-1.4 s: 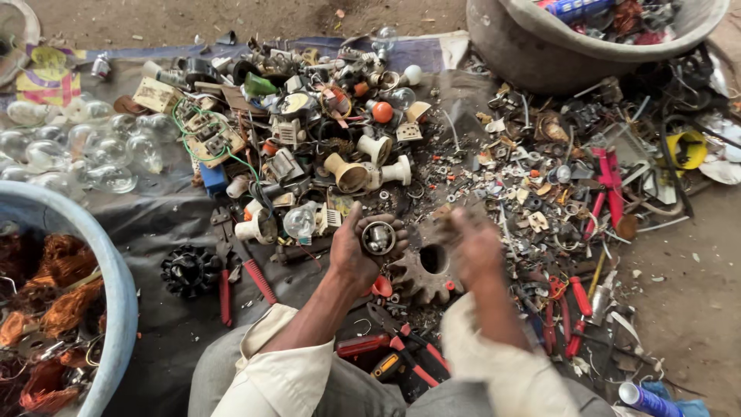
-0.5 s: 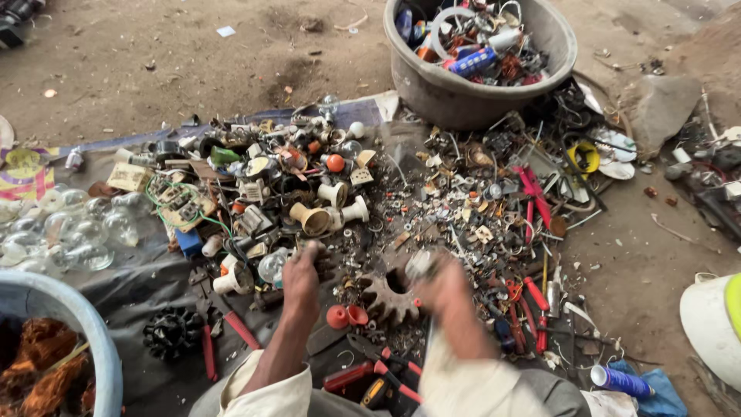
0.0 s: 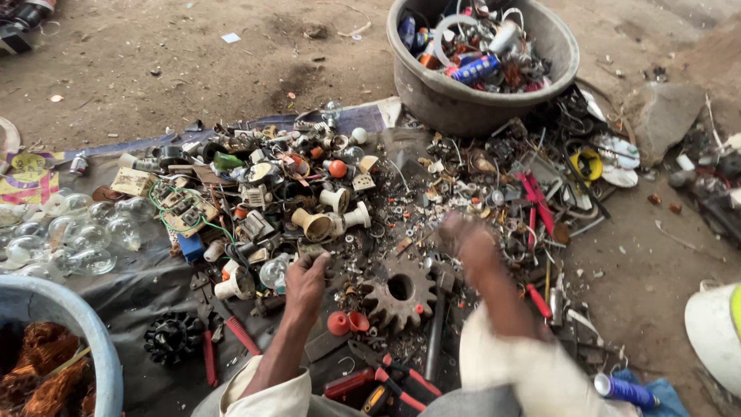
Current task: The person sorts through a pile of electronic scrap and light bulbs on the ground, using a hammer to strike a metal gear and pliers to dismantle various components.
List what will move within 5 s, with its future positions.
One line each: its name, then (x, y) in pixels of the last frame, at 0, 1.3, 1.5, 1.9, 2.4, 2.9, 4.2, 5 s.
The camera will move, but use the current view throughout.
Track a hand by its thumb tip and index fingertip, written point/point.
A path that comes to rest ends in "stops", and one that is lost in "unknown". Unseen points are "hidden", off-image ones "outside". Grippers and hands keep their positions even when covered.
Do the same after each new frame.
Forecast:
hammer: (440, 303) (440, 303) (440, 303) (440, 303) (440, 303) (440, 303) (440, 303) (434, 290)
clear glass light bulb: (276, 273) (276, 273) (276, 273) (276, 273) (276, 273) (276, 273) (253, 271) (348, 283)
left hand: (326, 255)/(330, 257) (359, 322)/(344, 329) (340, 315)/(338, 317) (269, 319)/(273, 310) (301, 265)/(302, 251) (299, 260)/(300, 244) (278, 263)/(270, 250) (342, 295)/(340, 265)
right hand: (454, 212)/(445, 220) (389, 324)/(387, 314) (391, 324)/(389, 313) (383, 323)/(383, 311) (380, 321)/(382, 309) (377, 321)/(377, 306) (457, 297)/(454, 286) (422, 306)/(433, 299)

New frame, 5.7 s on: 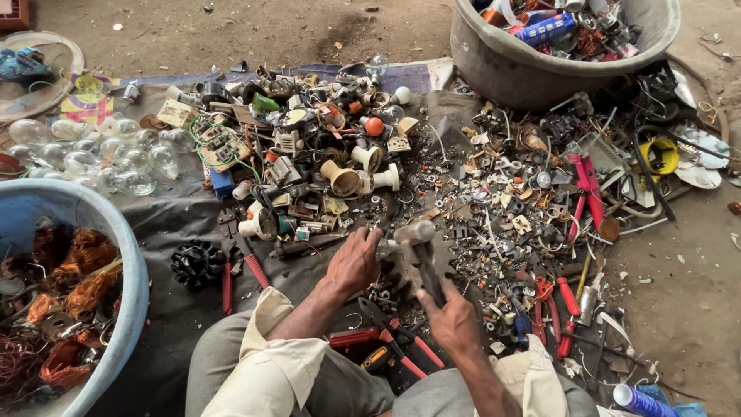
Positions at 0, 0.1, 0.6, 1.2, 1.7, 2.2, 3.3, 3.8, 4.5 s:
hammer: (424, 259) (421, 260) (431, 256) (451, 257) (438, 254) (420, 259) stops
left hand: (366, 256)/(376, 233) (369, 262)/(375, 234) (373, 261)/(378, 235) (374, 261)/(380, 233) (372, 261)/(380, 235) (372, 263)/(378, 236) (368, 254)/(381, 234) (388, 263)/(383, 240) (389, 250)/(383, 247)
right hand: (421, 291)/(430, 283) (419, 292)/(429, 287) (430, 289)/(438, 281) (436, 291)/(451, 267) (429, 286)/(442, 277) (424, 290)/(434, 280) (424, 290)/(436, 278) (430, 290)/(438, 287) (425, 288)/(431, 288)

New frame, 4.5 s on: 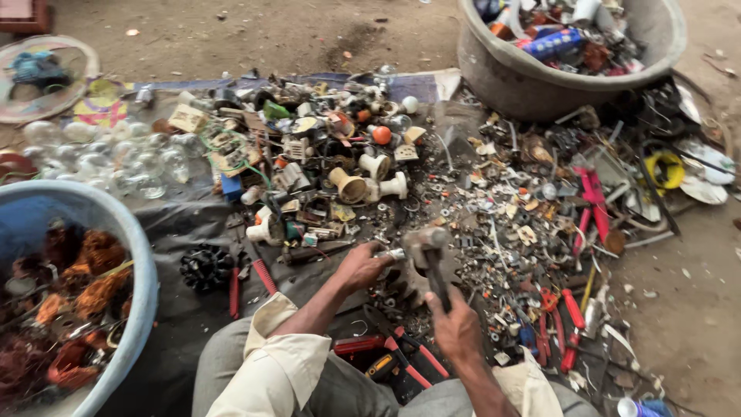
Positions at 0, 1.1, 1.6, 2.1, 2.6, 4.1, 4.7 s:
hammer: (432, 263) (434, 281) (436, 283) (450, 283) (450, 283) (452, 243) (448, 259)
clear glass light bulb: (381, 258) (368, 271) (368, 271) (368, 271) (365, 259) hidden hidden
metal bulb cap: (396, 254) (372, 222) (367, 236) (416, 259) hidden hidden hidden
orange light bulb: (381, 136) (381, 136) (381, 136) (381, 136) (381, 136) hidden (384, 204)
left hand: (394, 256)/(388, 253) (374, 231)/(370, 220) (357, 225)/(373, 227) (417, 281)/(414, 255) (380, 273)/(370, 256) (400, 138)/(399, 131) (372, 202)/(381, 197)
right hand: (430, 294)/(435, 294) (418, 306)/(440, 306) (419, 305)/(439, 307) (411, 296)/(412, 266) (614, 132)/(642, 121) (428, 303)/(430, 277) (418, 292)/(432, 273)

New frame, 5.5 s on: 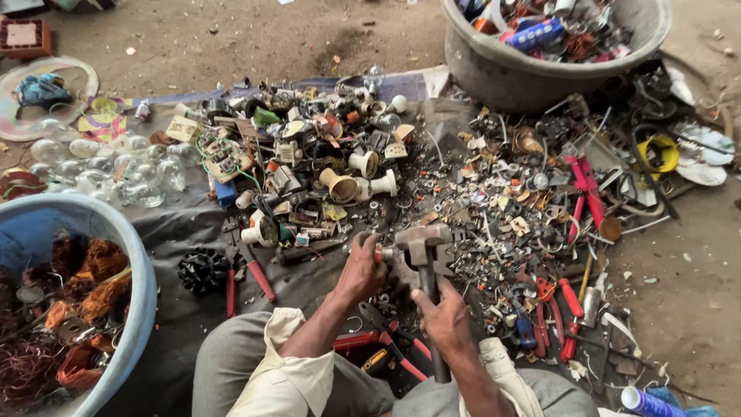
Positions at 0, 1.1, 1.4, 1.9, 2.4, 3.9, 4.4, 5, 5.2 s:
hammer: (426, 266) (414, 246) (404, 257) (408, 250) (410, 257) (410, 253) (406, 255) (400, 263) (399, 254)
left hand: (379, 260)/(378, 234) (387, 258)/(384, 241) (386, 257)/(384, 237) (387, 257)/(383, 240) (386, 256)/(381, 239) (376, 257)/(384, 219) (383, 261)/(382, 218) (376, 260)/(380, 219) (373, 259)/(376, 217)
right hand: (416, 291)/(421, 285) (423, 284)/(436, 266) (417, 293)/(428, 273) (423, 289)/(434, 269) (418, 293)/(431, 266) (416, 291)/(428, 272) (414, 293)/(420, 285) (411, 294)/(424, 266) (412, 289)/(428, 260)

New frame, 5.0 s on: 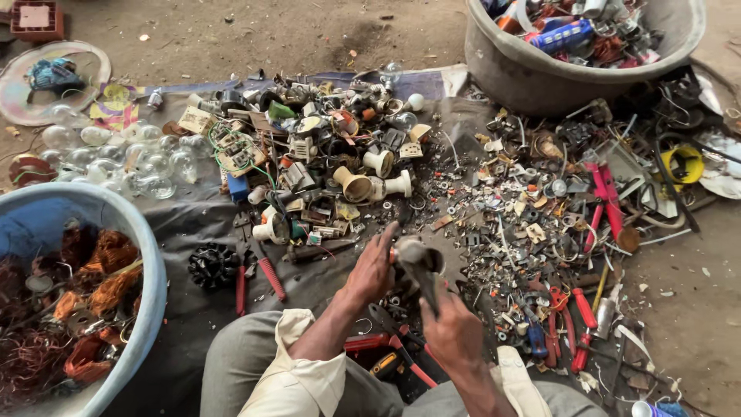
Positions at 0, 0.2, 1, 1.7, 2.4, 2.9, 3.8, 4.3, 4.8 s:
hammer: (423, 272) (423, 264) (428, 267) (427, 265) (421, 265) (435, 264) (442, 275) (436, 290) (436, 290)
orange light bulb: (390, 257) (389, 252) (390, 252) (386, 252) (393, 252) (393, 253) (385, 248) (408, 264) (388, 246)
small silver bulb cap: (398, 250) (398, 250) (401, 249) (397, 252) hidden hidden (398, 245) (423, 265) (441, 260)
left hand: (388, 263)/(394, 222) (385, 261)/(390, 219) (394, 267)/(390, 255) (389, 263)/(384, 254) (391, 256)/(393, 239) (391, 263)/(391, 238) (398, 255)/(396, 236) (417, 275)/(423, 252) (394, 255)/(396, 239)
right hand: (423, 299)/(438, 272) (425, 295)/(443, 266) (427, 297)/(442, 268) (430, 299)/(445, 275) (426, 299)/(435, 289) (436, 294)/(447, 279) (434, 293)/(436, 283) (424, 273)/(431, 256) (444, 262)/(446, 247)

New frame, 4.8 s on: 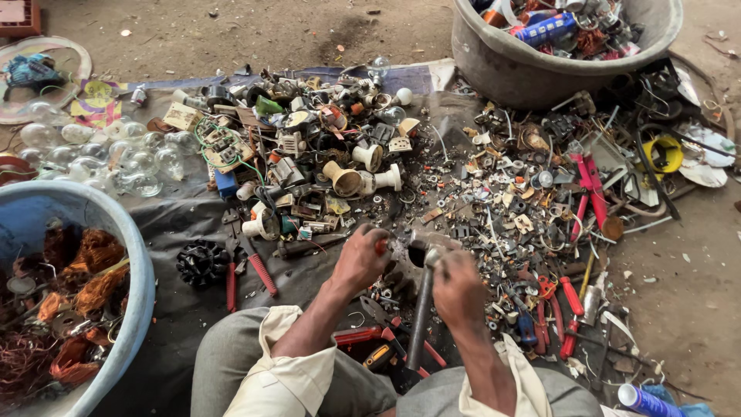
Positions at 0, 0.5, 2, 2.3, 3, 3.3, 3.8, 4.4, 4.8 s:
hammer: (425, 285) (425, 285) (434, 279) (437, 272) (439, 265) (440, 262) (437, 282) (422, 265) (422, 264)
orange light bulb: (380, 246) (379, 245) hidden (112, 166) stops
small silver bulb cap: (433, 258) (434, 278) hidden hidden hidden hidden hidden hidden hidden
small clear light bulb: (393, 116) (393, 116) (393, 116) (393, 116) (376, 177) (369, 204) (377, 256) stops
left hand: (386, 255)/(387, 239) (395, 248)/(387, 232) (112, 159)/(98, 148) (281, 150)/(278, 155) (407, 114)/(404, 101) (357, 212)/(347, 200) (380, 258)/(375, 240) (367, 268)/(384, 242) (367, 270)/(384, 242)
right hand: (436, 260)/(437, 245) (435, 277)/(439, 271) (423, 295)/(426, 283) (424, 297)/(436, 281) (414, 304)/(429, 282) (417, 304)/(436, 279) (422, 301)/(424, 293) (422, 302)/(436, 277) (422, 300)/(436, 274)

